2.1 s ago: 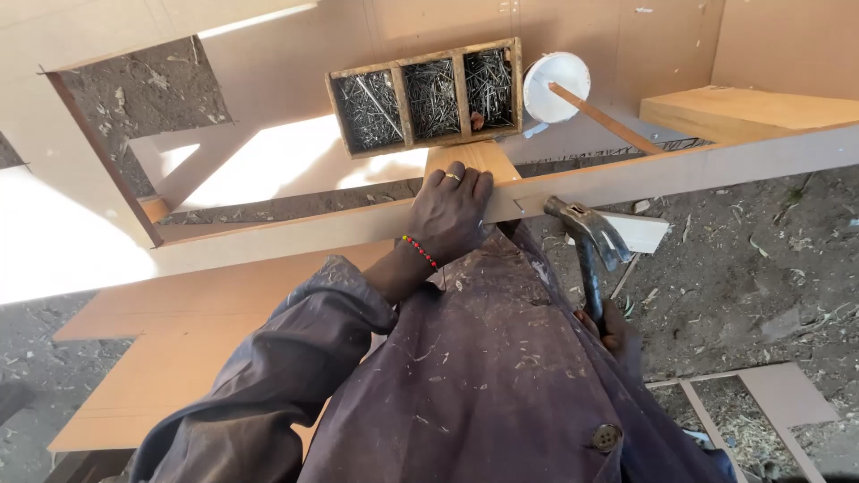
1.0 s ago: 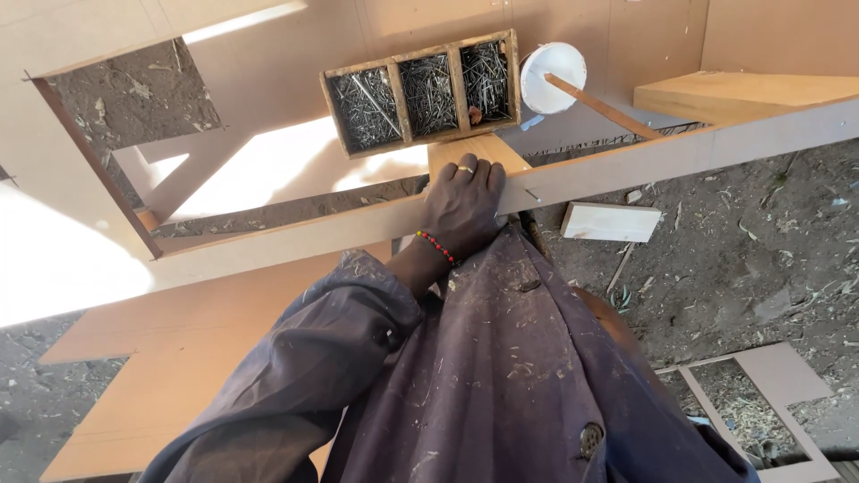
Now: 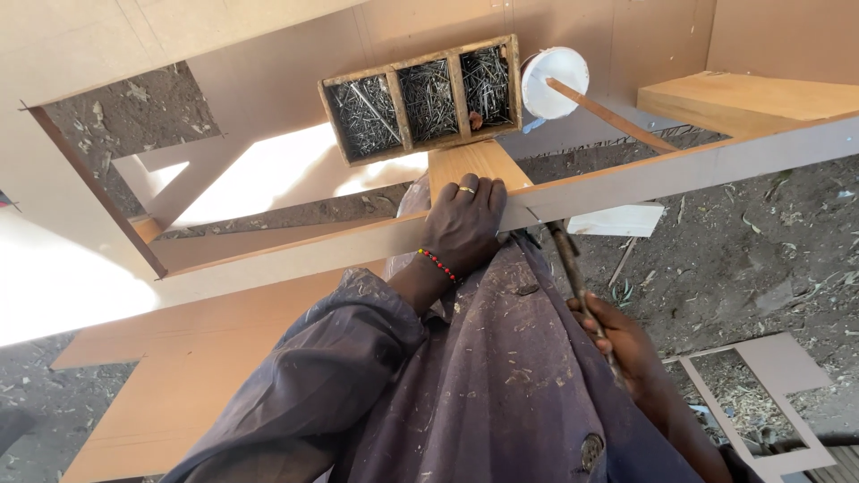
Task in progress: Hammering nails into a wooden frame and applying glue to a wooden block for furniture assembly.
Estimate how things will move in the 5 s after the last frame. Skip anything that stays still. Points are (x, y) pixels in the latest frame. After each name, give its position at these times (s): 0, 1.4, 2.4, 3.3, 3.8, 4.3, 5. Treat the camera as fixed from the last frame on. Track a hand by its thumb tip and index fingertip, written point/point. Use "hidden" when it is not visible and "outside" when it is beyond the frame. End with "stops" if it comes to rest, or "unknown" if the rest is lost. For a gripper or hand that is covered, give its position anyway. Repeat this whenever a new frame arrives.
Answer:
metal claw hammer: (570, 268) (582, 200) (581, 261) (581, 278) (578, 286) (565, 240) (580, 162)
left hand: (504, 215)/(498, 183) (511, 230)/(491, 188) (515, 232)/(489, 180) (513, 232)/(491, 179) (512, 239)/(495, 185) (499, 227)/(491, 185) (503, 231)/(486, 192)
right hand: (601, 299)/(580, 307) (622, 252)/(620, 273) (578, 323)/(570, 320) (580, 336)/(579, 318) (588, 331)/(581, 315) (554, 297)/(565, 300) (547, 238)/(561, 244)

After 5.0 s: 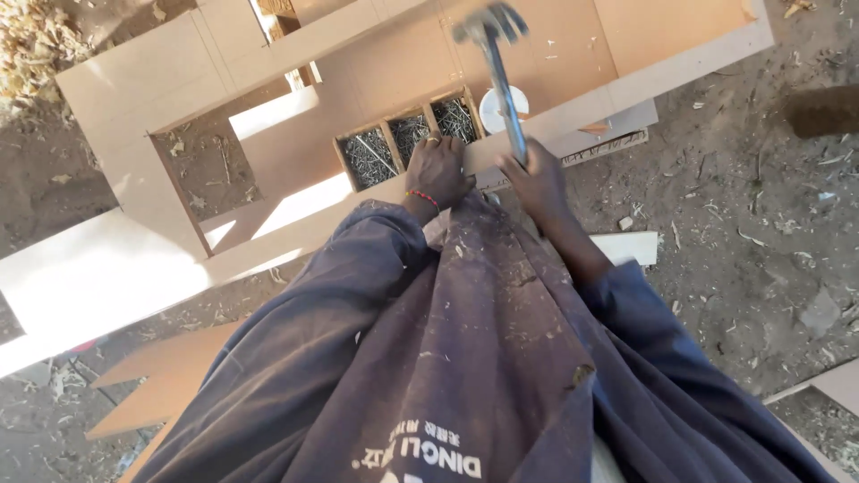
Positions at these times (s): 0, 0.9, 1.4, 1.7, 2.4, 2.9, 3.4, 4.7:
metal claw hammer: (502, 87) (479, 79) (489, 86) (478, 91) (481, 163) (466, 191) (472, 187) (529, 222)
left hand: (476, 182)/(455, 152) (500, 118)/(479, 113) (470, 140)/(466, 137) (436, 143)/(437, 141) (423, 164)/(421, 164) (425, 169)/(421, 169) (424, 171)/(420, 172) (410, 173)/(401, 168)
right hand: (499, 153)/(514, 163) (472, 120)/(464, 133) (467, 137)/(471, 130) (462, 140)/(471, 133) (502, 215)/(507, 228) (500, 238)/(512, 236) (500, 236)/(519, 237) (563, 222)/(566, 212)

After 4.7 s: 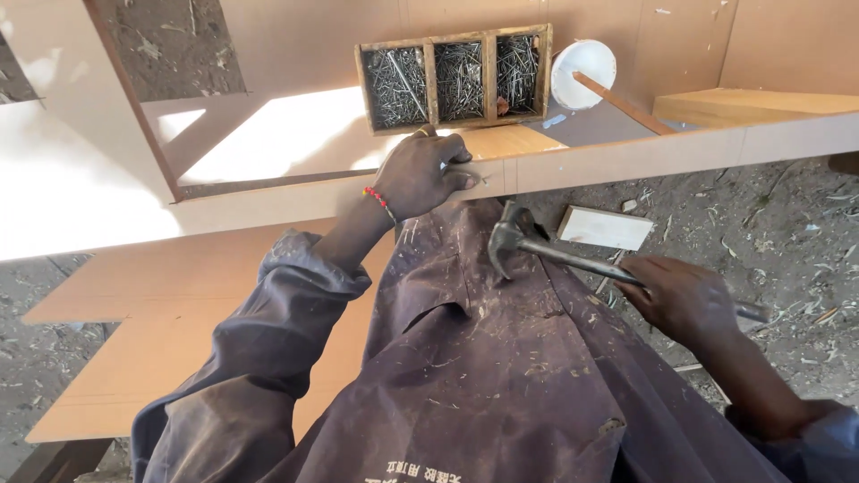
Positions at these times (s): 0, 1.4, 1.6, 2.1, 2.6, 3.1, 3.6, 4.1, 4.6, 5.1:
metal claw hammer: (577, 262) (566, 119) (548, 147) (555, 141) (580, 174) (625, 252) (570, 281) (556, 261) (562, 267) (576, 265)
left hand: (469, 179)/(458, 165) (475, 176)/(463, 171) (475, 178)/(466, 170) (476, 179)/(467, 170) (482, 177)/(478, 158) (480, 167)/(473, 142) (480, 159)/(474, 137) (488, 157)/(481, 137) (485, 162)/(478, 140) (474, 147)/(474, 140)
right hand: (619, 285)/(621, 266) (612, 198)/(607, 149) (603, 203)/(592, 150) (599, 201)/(589, 151) (607, 255)/(607, 199) (621, 332)/(644, 279) (612, 305)/(587, 280) (608, 280)/(587, 262) (607, 287)/(582, 269) (579, 342)/(582, 313)

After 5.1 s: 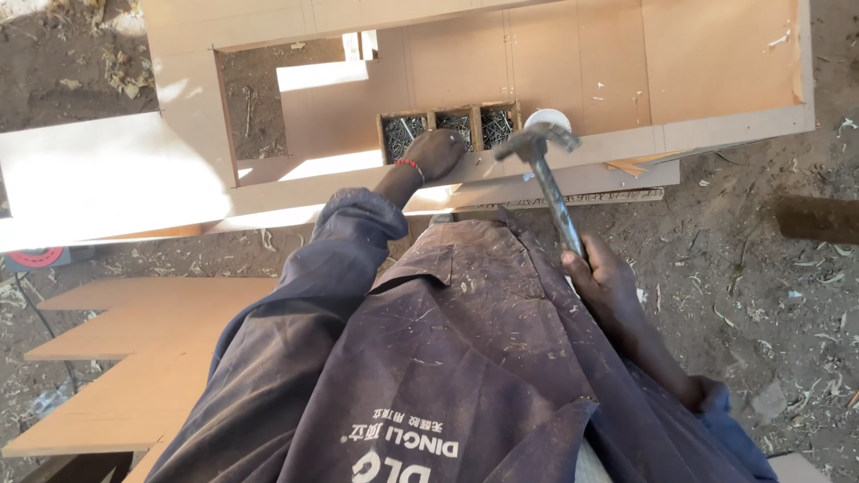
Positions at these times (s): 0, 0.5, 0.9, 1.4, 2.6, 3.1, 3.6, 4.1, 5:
metal claw hammer: (552, 190) (534, 186) (537, 164) (528, 170) (663, 93) (577, 126) (547, 135) (543, 109) (546, 109)
left hand: (466, 144)/(466, 146) (441, 142)/(440, 129) (437, 141)/(439, 115) (438, 142)/(440, 118) (438, 142)/(442, 132) (437, 139)/(441, 129) (444, 135)/(447, 119) (549, 140)/(556, 154) (535, 174)/(537, 194)
right hand: (565, 255)/(565, 241) (558, 241)/(561, 249) (561, 219)/(562, 234) (551, 209)/(553, 227) (627, 191)/(600, 193) (583, 208)/(572, 210) (553, 192)/(559, 211) (540, 187)/(545, 189) (536, 178)/(537, 181)

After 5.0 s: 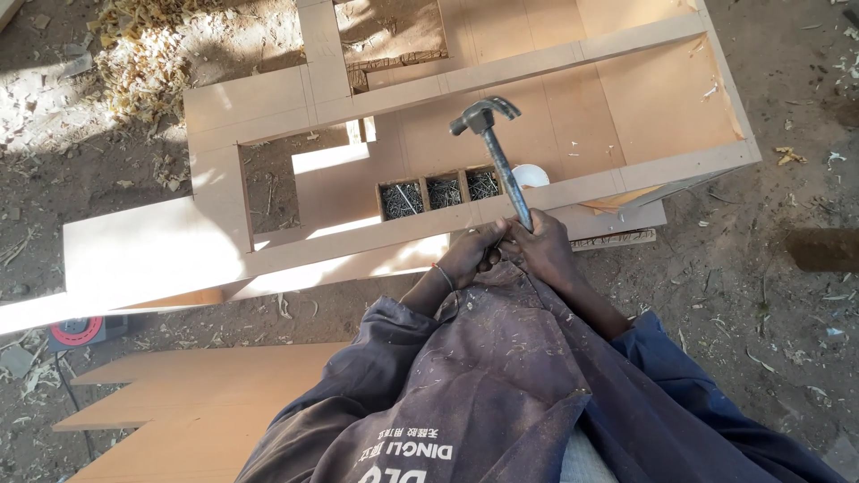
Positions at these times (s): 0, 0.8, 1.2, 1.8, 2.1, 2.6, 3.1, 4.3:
metal claw hammer: (503, 166) (546, 202) (534, 232) (528, 236) (551, 233) (540, 232) (527, 245) (552, 208)
left hand: (503, 221)/(509, 239) (479, 195)/(472, 194) (485, 205)/(484, 205) (487, 210)/(488, 209) (486, 212)/(488, 211) (481, 237)/(471, 191) (483, 230)/(462, 201) (484, 231)/(465, 197)
right hand: (503, 224)/(507, 227) (539, 252)/(544, 261) (546, 281)/(547, 277) (546, 284)/(551, 289) (550, 286)/(554, 290) (552, 284)/(558, 293) (548, 287)/(556, 287) (567, 272)/(568, 271)

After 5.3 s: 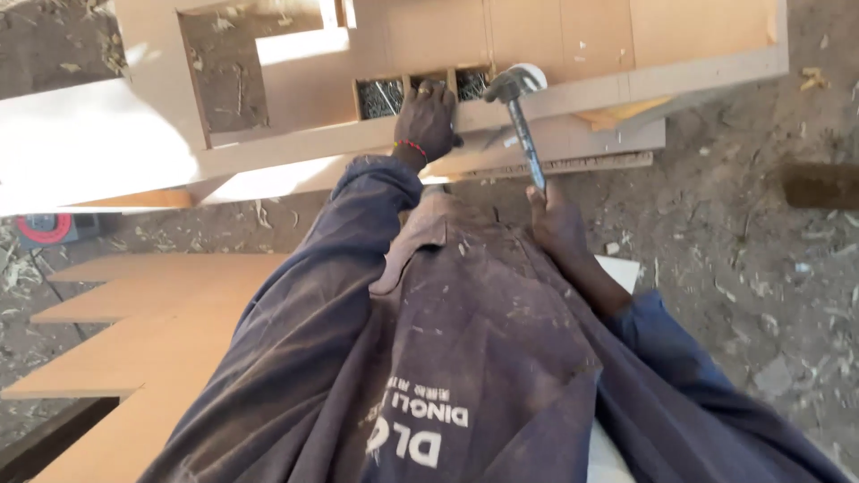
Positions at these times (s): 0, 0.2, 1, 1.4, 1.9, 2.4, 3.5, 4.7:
metal claw hammer: (523, 134) (590, 87) (515, 138) (534, 90) (498, 92) (512, 81) (493, 132) (535, 124)
steel nail: hidden hidden hidden hidden hidden (489, 159) (430, 117) (455, 116)
left hand: (467, 142)/(449, 101) (465, 142)/(446, 102) (468, 144)/(448, 100) (525, 129)/(505, 101) (525, 137)/(517, 135) (493, 164)/(491, 159) (418, 119)/(420, 119) (446, 117)/(445, 112)
right hand: (537, 186)/(543, 201) (564, 165)/(561, 174) (525, 183)/(535, 189) (523, 165)/(526, 169) (500, 162)/(503, 176) (497, 151)/(498, 157) (501, 185)/(505, 193) (532, 179)/(524, 199)

